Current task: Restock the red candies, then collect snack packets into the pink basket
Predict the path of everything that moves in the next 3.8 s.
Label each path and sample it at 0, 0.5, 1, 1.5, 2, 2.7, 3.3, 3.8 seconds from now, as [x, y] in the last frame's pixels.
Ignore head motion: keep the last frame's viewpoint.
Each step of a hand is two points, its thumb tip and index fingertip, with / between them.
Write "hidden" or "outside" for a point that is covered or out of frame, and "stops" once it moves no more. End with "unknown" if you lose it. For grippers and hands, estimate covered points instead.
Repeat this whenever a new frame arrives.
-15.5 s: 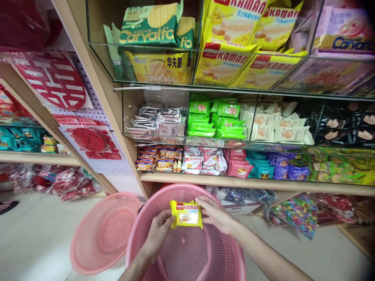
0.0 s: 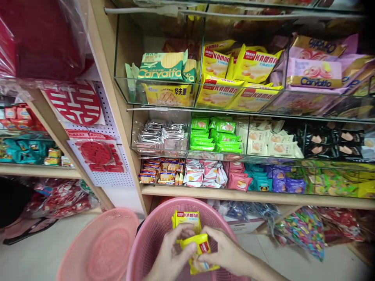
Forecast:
yellow Kaman wafer packet: [199, 253] [190, 244] [186, 213] [191, 218] [188, 218] [191, 220] [189, 212] [190, 210]
left hand: [193, 242]/[194, 228] [189, 234]/[188, 229] [181, 206]/[180, 206] [188, 210]/[182, 207] [183, 214]/[181, 204] [192, 249]/[199, 210] [187, 231]/[192, 200] [195, 230]/[193, 199]
right hand: [200, 258]/[197, 243] [206, 237]/[202, 235] [212, 227]/[208, 224] [208, 233]/[207, 223] [203, 245]/[205, 221] [202, 253]/[203, 227] stops

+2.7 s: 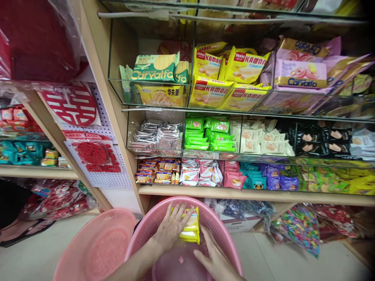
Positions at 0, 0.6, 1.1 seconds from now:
yellow Kaman wafer packet: [187, 218] [185, 211] [186, 209]
left hand: [188, 246]/[194, 208] [183, 229]/[188, 199] [190, 228]/[189, 198]

